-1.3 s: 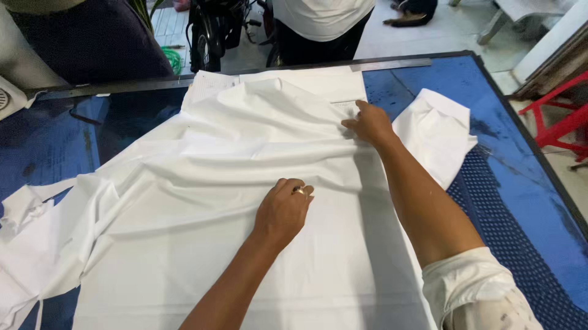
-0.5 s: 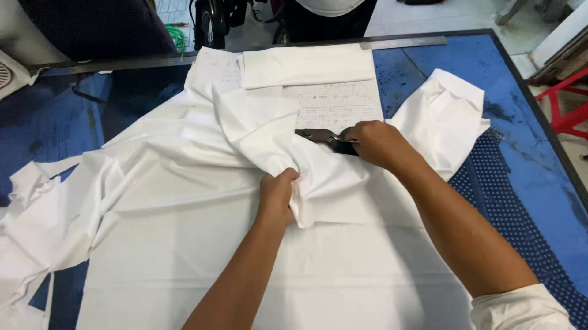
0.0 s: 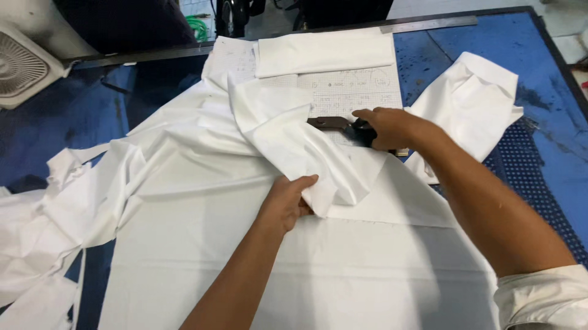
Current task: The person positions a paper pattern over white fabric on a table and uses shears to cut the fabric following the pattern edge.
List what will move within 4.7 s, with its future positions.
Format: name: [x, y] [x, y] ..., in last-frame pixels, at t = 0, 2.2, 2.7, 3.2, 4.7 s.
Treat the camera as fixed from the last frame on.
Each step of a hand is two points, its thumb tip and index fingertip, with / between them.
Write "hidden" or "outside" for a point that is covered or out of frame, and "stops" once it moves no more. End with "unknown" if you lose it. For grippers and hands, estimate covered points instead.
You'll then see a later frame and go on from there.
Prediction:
large white fabric sheet: [271, 211] [265, 271] stops
black-handled tailor's shears: [349, 126] hidden hidden outside outside
long white fabric scrap strip: hidden [297, 322] [297, 322] outside outside
left hand: [319, 174]/[308, 175] outside outside outside outside

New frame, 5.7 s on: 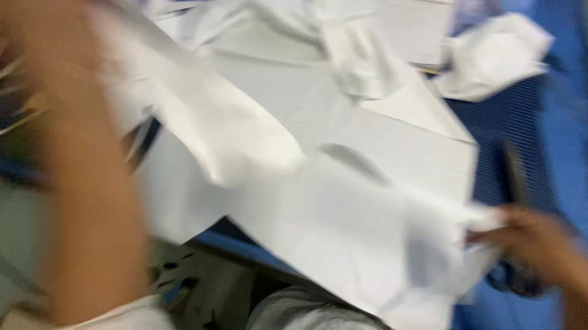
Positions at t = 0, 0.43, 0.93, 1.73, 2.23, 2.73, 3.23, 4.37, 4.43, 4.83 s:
large white fabric sheet: [317, 160] [317, 160] [313, 151] [316, 147] [320, 143] [327, 164] [322, 159] [318, 116] [318, 113] [312, 114]
white sleeve-shaped pattern piece: [496, 55] [496, 55] [496, 55] [496, 55] hidden hidden hidden [518, 49] [517, 54] [499, 141]
left hand: [194, 64]/[199, 54] [167, 128]/[183, 121] unknown
right hand: [481, 241]/[460, 236] [208, 115]/[193, 59] [462, 186]/[468, 180] [475, 150]/[484, 139] [419, 130]/[443, 109] [415, 233]/[447, 207] [422, 244]/[461, 221] [485, 78]/[533, 70] [495, 83]/[526, 75] [552, 122]/[547, 101]

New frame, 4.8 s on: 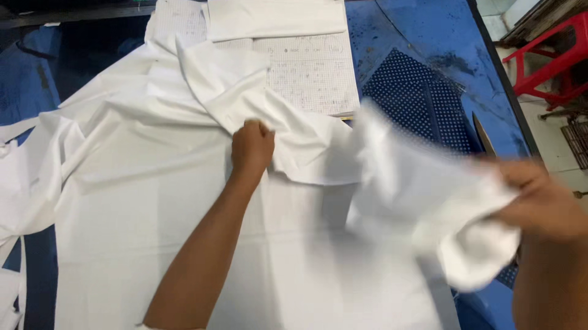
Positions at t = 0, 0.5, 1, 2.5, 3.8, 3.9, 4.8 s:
large white fabric sheet: [230, 197] [213, 183] [240, 181] outside outside stops
white sleeve-shaped pattern piece: [427, 197] [319, 263] [319, 263] [319, 263] [315, 264] [319, 268] [454, 325]
left hand: [271, 131]/[266, 136] [363, 49]/[358, 40] [217, 164]/[206, 162] outside [318, 232]/[325, 222] [324, 215]/[329, 207] [83, 297]/outside
right hand: [472, 194]/[459, 166] [340, 153]/[335, 122] [365, 124]/[381, 123] outside/[435, 308] [359, 288]/[370, 267] [361, 295]/[367, 287] unknown

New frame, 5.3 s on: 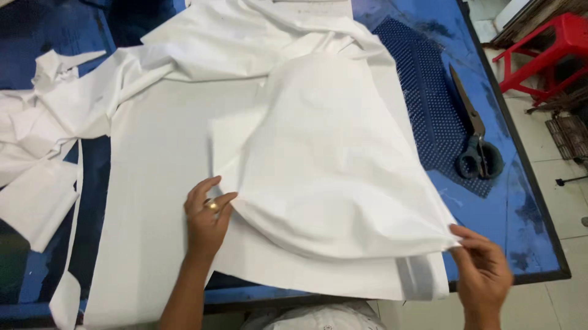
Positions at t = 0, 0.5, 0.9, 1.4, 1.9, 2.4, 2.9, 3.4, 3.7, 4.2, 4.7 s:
white sleeve-shaped pattern piece: [326, 165] [312, 180] [312, 184] [271, 250] [375, 281] [333, 77] [312, 143] [311, 162] [305, 160] [305, 164] [313, 175]
left hand: [229, 202]/[234, 194] [314, 250]/[314, 217] [353, 278]/[361, 264] unknown
right hand: [457, 247]/[466, 247] [396, 257]/[397, 253] [421, 181]/[386, 193] [374, 179]/[357, 188] [495, 220]/[492, 228] [538, 83]/[530, 79] [417, 209]/[419, 201] [401, 228]/[401, 222] [397, 229]/[396, 225] [391, 231]/[392, 224] [402, 246]/[405, 237]

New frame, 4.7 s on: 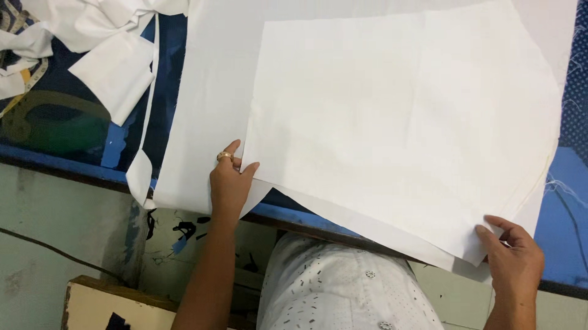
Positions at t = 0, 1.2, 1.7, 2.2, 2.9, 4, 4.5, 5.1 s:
white sleeve-shaped pattern piece: [400, 119] [434, 127] [440, 125] [439, 124] [429, 122] [410, 128] [394, 136] [379, 122]
left hand: [255, 165]/[239, 144] [354, 91]/[351, 80] [266, 93]/[246, 92] [262, 100]/[240, 73] [255, 96]/[235, 71] [260, 131]/[259, 127] [288, 108]/[286, 96] [279, 38]/[267, 24]
right hand: [480, 228]/[486, 219] [496, 224]/[500, 217] [499, 222]/[499, 213] [487, 221]/[488, 211] [478, 221]/[475, 211] [473, 199]/[478, 193] [471, 131]/[485, 107] [533, 39]/[549, 31]

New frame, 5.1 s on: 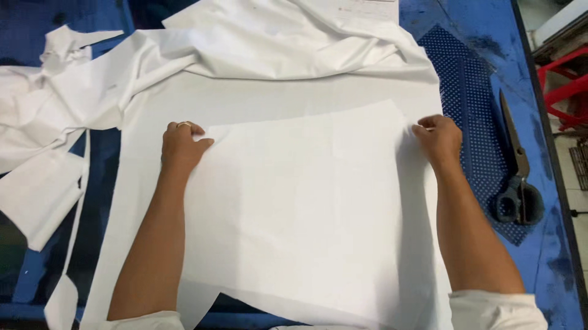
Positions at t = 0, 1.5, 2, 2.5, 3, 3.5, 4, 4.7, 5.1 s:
white sleeve-shaped pattern piece: [308, 211] [314, 204] [316, 210] [316, 210] [306, 229] [308, 217] [310, 223] [302, 226] [304, 226]
left hand: [210, 141]/[198, 129] [253, 163]/[241, 133] [279, 192]/[271, 158] [246, 231]/[232, 200] [191, 259]/[187, 250] [206, 238]/[207, 231] [222, 272]/[222, 266] [201, 271]/[199, 270] [197, 275]/[194, 273]
right hand: [414, 126]/[423, 119] [374, 130]/[374, 120] [380, 151]/[401, 133] [380, 161]/[410, 142] [372, 182]/[389, 168] [409, 250]/[409, 246] [353, 297]/[352, 281] [401, 325]/[396, 311] [401, 328]/[398, 316]

